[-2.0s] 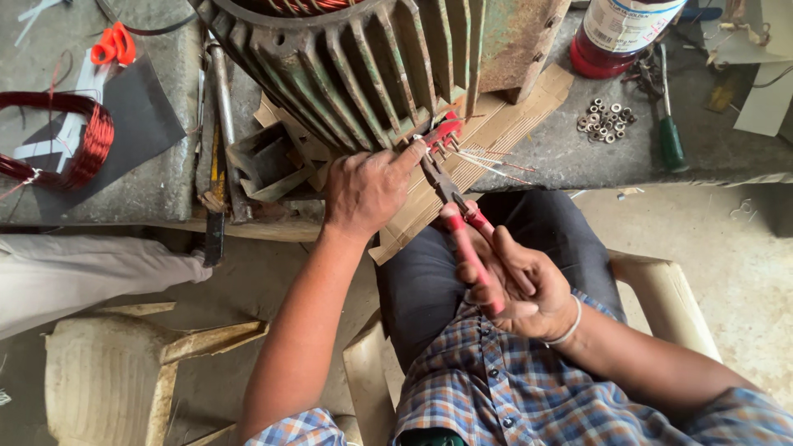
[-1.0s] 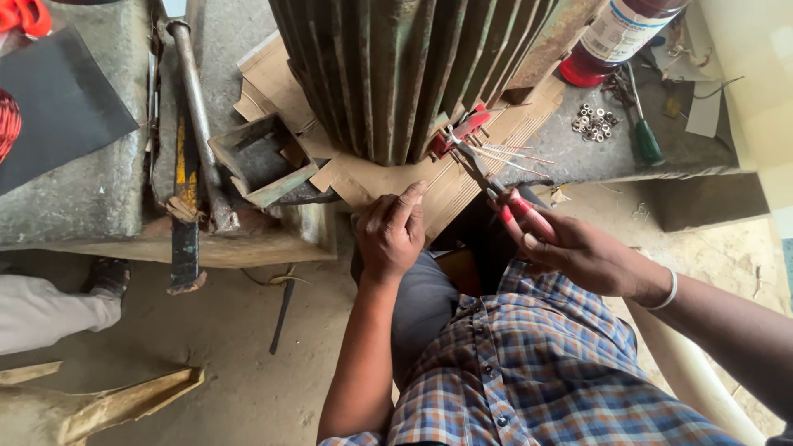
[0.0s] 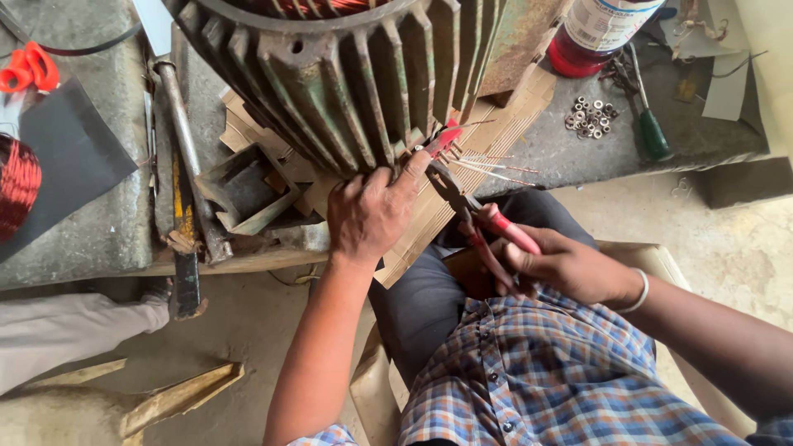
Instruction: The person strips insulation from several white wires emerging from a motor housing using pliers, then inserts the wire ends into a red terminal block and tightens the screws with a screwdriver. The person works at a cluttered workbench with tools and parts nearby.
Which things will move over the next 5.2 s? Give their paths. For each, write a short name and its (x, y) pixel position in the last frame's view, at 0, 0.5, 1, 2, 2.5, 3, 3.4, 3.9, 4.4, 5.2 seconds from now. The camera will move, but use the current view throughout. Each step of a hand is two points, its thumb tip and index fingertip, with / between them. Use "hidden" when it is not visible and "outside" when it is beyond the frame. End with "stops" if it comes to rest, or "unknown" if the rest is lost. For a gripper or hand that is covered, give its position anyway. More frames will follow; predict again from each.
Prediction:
red-handled pliers: (478, 221) (479, 221) (474, 225) (696, 117) stops
white lead wires: (489, 168) (489, 168) (489, 168) (489, 168) (469, 159) (451, 150) (440, 160) (435, 159) (469, 163) (463, 160)
left hand: (410, 180)/(427, 149) (398, 179)/(420, 153) (395, 183)/(413, 154) (420, 159)/(413, 136) (409, 184)/(406, 170) (430, 148)/(432, 137) (435, 149)/(427, 144) (431, 146)/(420, 146) (427, 153)/(430, 140) (412, 157)/(429, 138)
right hand: (507, 253)/(476, 239) (529, 220)/(464, 224) (510, 225)/(455, 232) (605, 163)/(610, 133) (429, 130)/(440, 118) (456, 159)/(461, 149) (450, 167)/(449, 160) (444, 174)/(443, 160) (445, 177)/(430, 161) (442, 167)/(429, 172)

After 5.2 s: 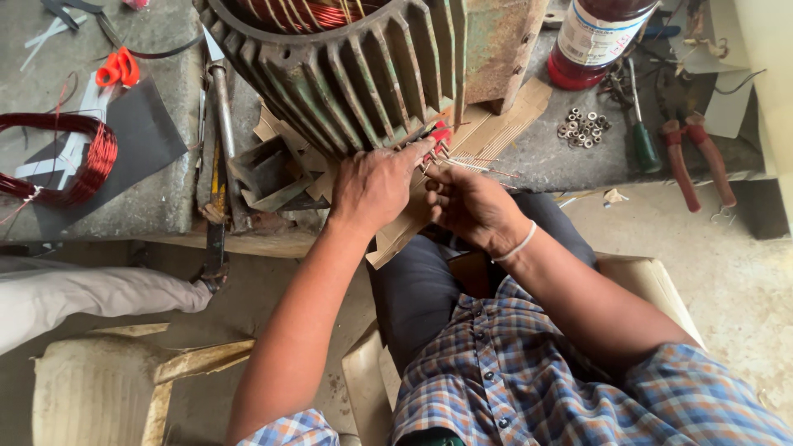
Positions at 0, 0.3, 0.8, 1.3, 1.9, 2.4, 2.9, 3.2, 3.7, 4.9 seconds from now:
red-handled pliers: (685, 134) (685, 134) (685, 134) (685, 134) (685, 134) (685, 134) (685, 134) (685, 134) (685, 134) (470, 211)
white lead wires: (463, 164) (463, 167) (449, 160) hidden hidden (448, 155) (453, 159) (442, 155) (475, 170) (475, 170)
left hand: (410, 156)/(428, 140) (412, 172)/(428, 143) (415, 162)/(424, 145) (417, 164)/(416, 142) (429, 154)/(422, 138) (434, 152)/(418, 143) (420, 152)/(423, 139) (420, 151)/(425, 136) (430, 170)/(423, 142) (415, 169)/(426, 140)
right hand: (441, 168)/(429, 172) (448, 169)/(435, 173) (448, 167)/(447, 151) (434, 165)/(422, 143) (448, 163)/(443, 144) (450, 187)/(446, 154) (451, 174)/(434, 167) (452, 159)/(430, 163) (663, 224)/(702, 140) (493, 237)/(468, 221)

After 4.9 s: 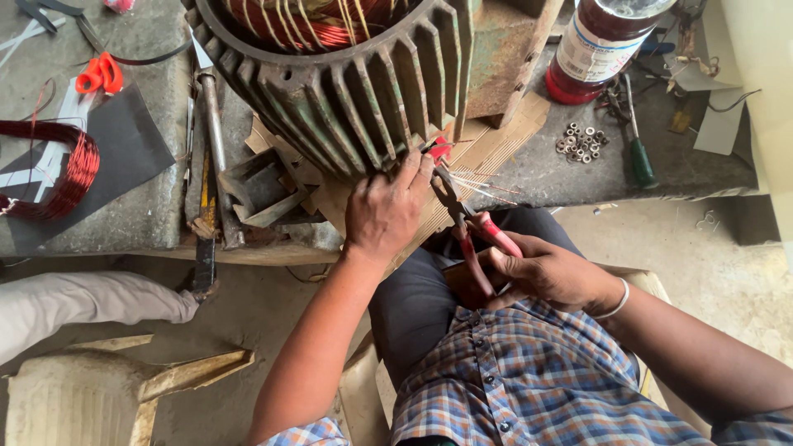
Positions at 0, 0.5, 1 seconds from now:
right hand: (493, 253)/(466, 236) (510, 236)/(463, 239) (512, 239)/(464, 243)

